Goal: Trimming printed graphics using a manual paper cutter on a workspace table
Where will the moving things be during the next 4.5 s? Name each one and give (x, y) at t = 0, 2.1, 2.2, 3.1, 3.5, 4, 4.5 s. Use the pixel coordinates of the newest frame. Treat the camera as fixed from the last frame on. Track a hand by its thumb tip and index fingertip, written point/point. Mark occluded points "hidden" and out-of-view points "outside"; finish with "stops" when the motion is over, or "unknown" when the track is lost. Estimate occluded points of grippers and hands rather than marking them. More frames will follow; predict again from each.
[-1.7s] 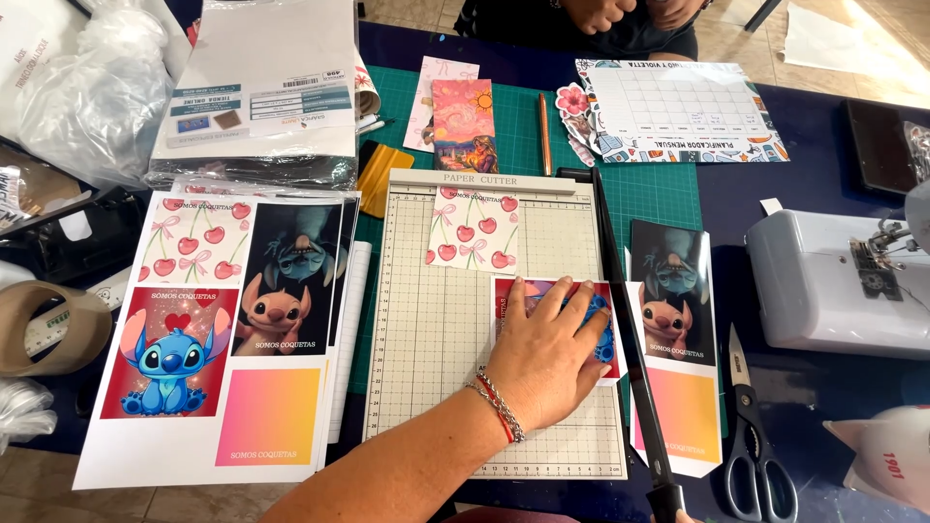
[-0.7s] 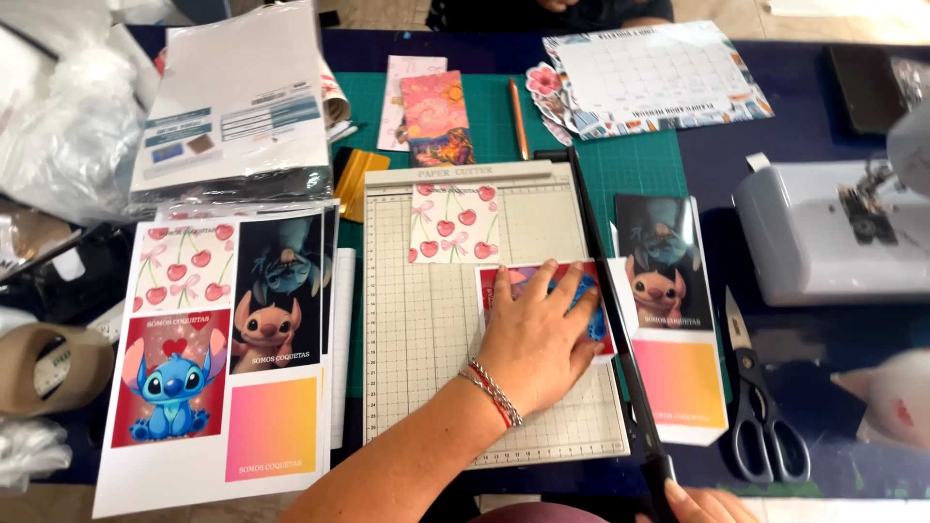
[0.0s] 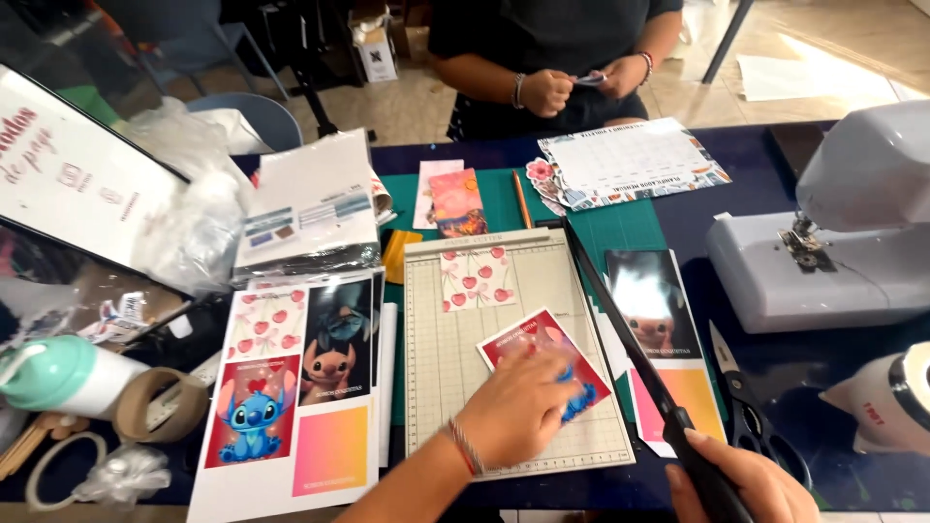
red card with blue Stitch print: (543, 368) (565, 351) stops
left hand: (561, 411)/(577, 388) (595, 375)/(587, 322) (595, 375)/(588, 322) (598, 377)/(589, 322) (612, 389)/(587, 319) stops

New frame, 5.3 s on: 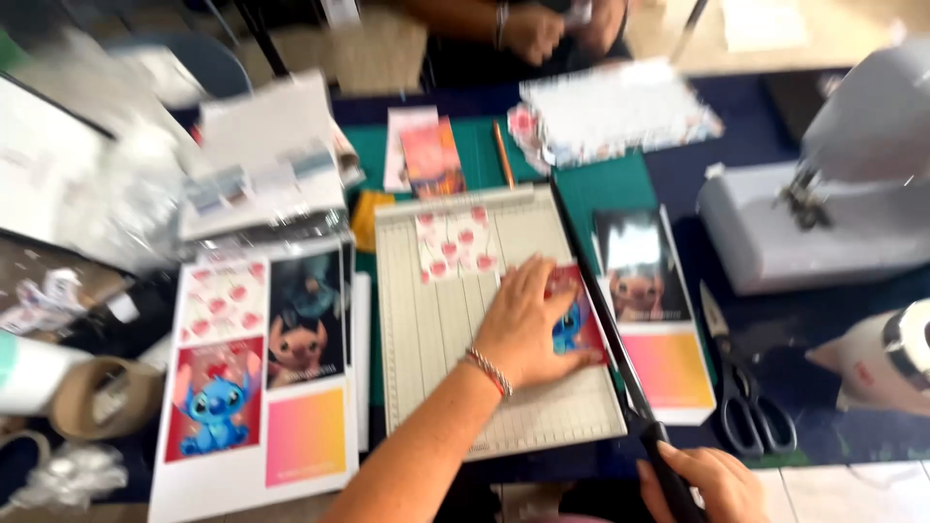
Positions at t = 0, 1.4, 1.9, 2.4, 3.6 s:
paper cutter's black blade arm: (609, 334) hidden hidden (611, 310) (605, 309)

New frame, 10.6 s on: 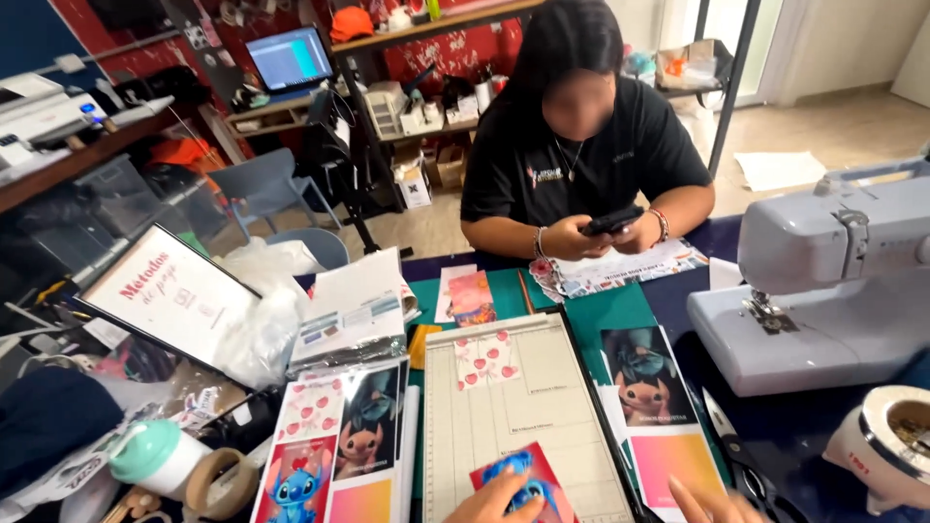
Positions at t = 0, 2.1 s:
red card with blue Stitch print: (523, 491) (474, 385)
sheet with dark Stitch and pink-yellow gradient prints: (663, 421) (509, 497)
left hand: (540, 506)/(530, 473) (476, 479)/(500, 448)
right hand: outside/(672, 479) outside

